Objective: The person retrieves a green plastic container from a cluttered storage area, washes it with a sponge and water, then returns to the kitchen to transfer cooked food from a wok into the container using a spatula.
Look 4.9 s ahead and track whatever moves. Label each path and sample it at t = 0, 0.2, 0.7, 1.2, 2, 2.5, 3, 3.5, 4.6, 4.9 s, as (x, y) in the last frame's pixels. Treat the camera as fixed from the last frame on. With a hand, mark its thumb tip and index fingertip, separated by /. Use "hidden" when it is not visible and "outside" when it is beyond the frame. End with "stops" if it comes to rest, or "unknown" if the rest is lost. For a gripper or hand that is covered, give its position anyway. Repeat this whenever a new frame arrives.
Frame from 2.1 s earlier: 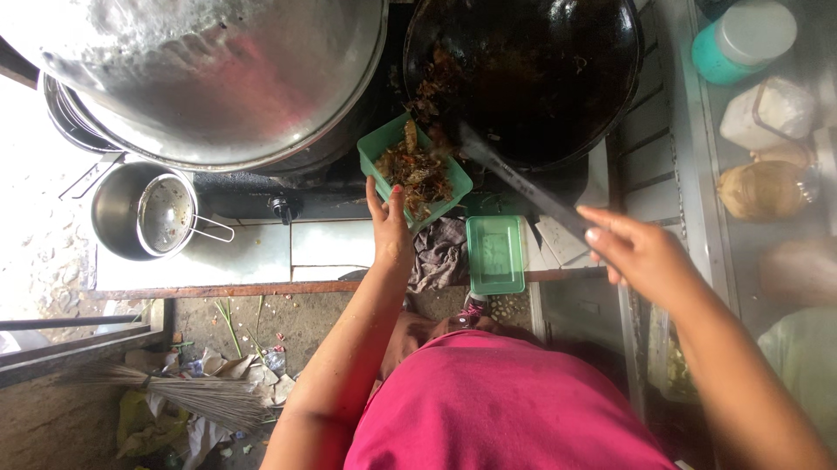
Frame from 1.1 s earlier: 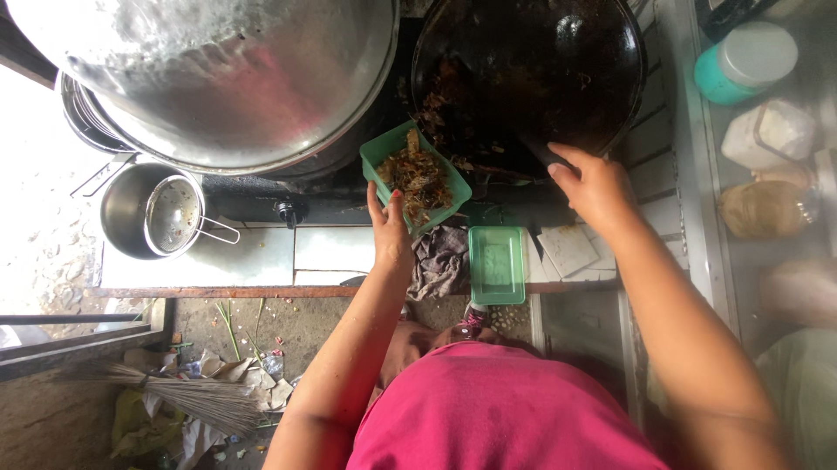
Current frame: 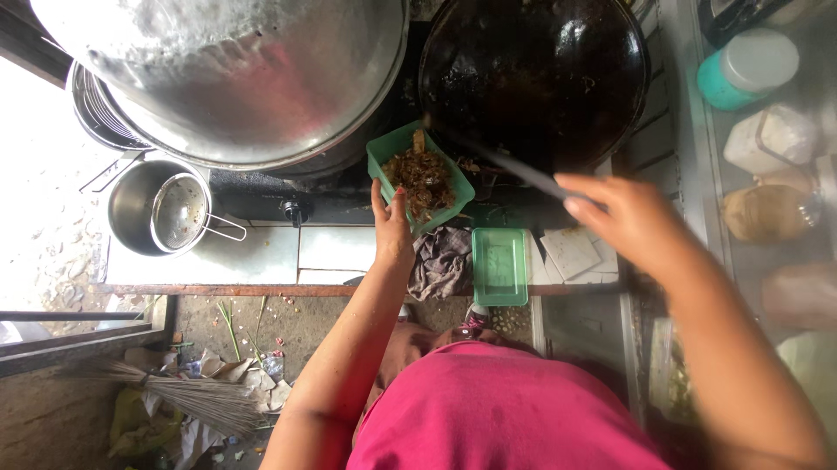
green plastic food container: (420, 178) (418, 180) (420, 182) (423, 190) (433, 190) (431, 187) (428, 184) (419, 189) (330, 277) (330, 262)
metal spatula with dark handle: (513, 166) (563, 160) (592, 151) (574, 162) (560, 158) (612, 151) (549, 184) (520, 205) (378, 266) (362, 272)
left hand: (400, 190)/(375, 181) (398, 193)/(375, 183) (397, 197)/(374, 187) (402, 203)/(376, 191) (414, 205)/(388, 195) (411, 204)/(386, 192) (408, 199)/(383, 189) (400, 208)/(380, 195) (345, 313)/(313, 285) (355, 290)/(317, 278)
right hand: (569, 206)/(562, 175) (618, 202)/(616, 172) (623, 192)/(629, 152) (622, 207)/(621, 173) (587, 205)/(589, 171) (634, 202)/(640, 164) (599, 230)/(592, 198) (598, 263)/(588, 229) (465, 297)/(441, 271) (435, 297)/(416, 276)

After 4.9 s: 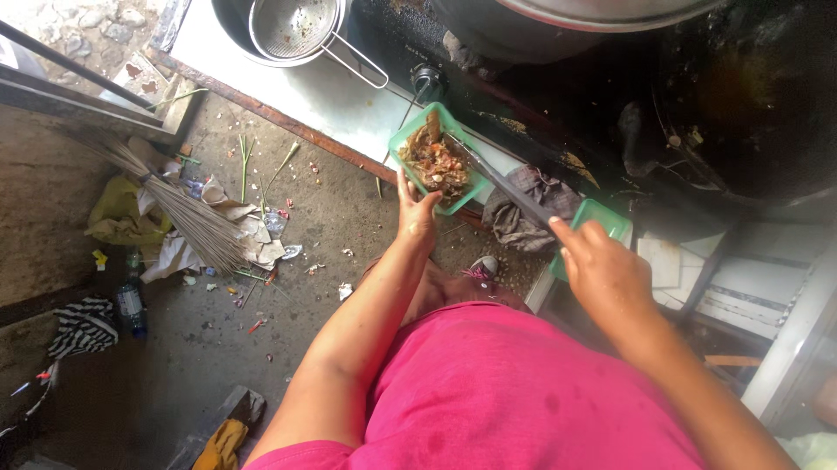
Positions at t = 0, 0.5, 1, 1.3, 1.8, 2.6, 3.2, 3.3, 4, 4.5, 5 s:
metal spatula with dark handle: (513, 193) (544, 196) (359, 67) (322, 50) (306, 60) stops
gray checkered cloth: (526, 214) (526, 214) (526, 214) (526, 214) (526, 214) (537, 188) (744, 245) (761, 245) (777, 186) (803, 276) (674, 364)
large black wok: (756, 86) (756, 86) (756, 86) (756, 86) (756, 86) (756, 86) (756, 86) (756, 86) (750, 102) (749, 183) (643, 259)
left hand: (438, 198)/(398, 165) (413, 184)/(403, 171) (371, 191)/(361, 169) (340, 178)/(340, 152) (329, 120)/(342, 117) (363, 152)/(363, 150) (361, 160)/(364, 155) (359, 165)/(361, 160) (401, 212)/(390, 194) (406, 161)/(379, 153) (405, 158)/(404, 133)
right hand: (566, 255)/(556, 224) (598, 263)/(599, 226) (416, 161)/(416, 120) (335, 114)/(351, 75) (519, 251)/(529, 214) (555, 208)/(551, 192) (767, 277)/(791, 258) (778, 263)/(802, 244) (811, 173)/(829, 174) (826, 265)/outside (687, 361)/(716, 367)

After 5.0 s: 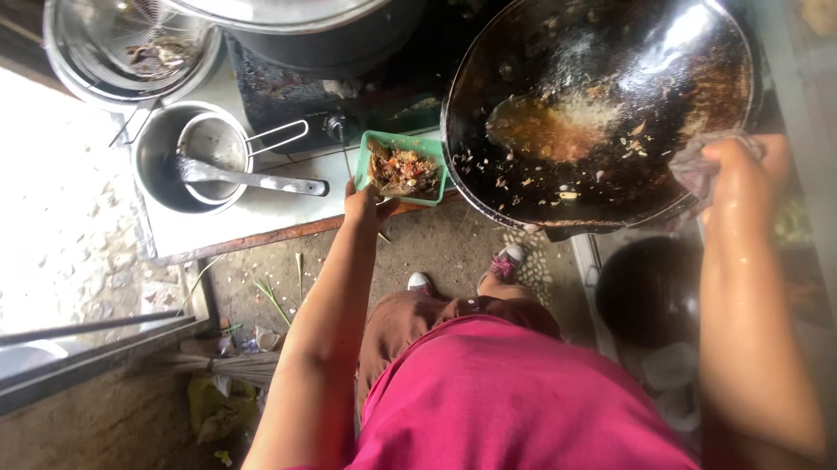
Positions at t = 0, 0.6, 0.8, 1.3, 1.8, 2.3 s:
green plastic food container: (402, 168) (462, 188) (483, 180) (525, 172) (534, 169) (539, 169)
gray checkered cloth: (706, 163) (782, 167) outside outside outside outside
large black wok: (599, 104) (653, 133) (683, 127) (725, 108) (740, 89) (736, 74)
left hand: (377, 191)/(362, 175) (443, 192)/(429, 173) (471, 180)/(456, 163) (491, 175)/(476, 157) (496, 179)/(481, 153) (499, 178)/(483, 153)
right hand: (714, 151)/(741, 136) (788, 153)/(829, 132) outside outside outside outside

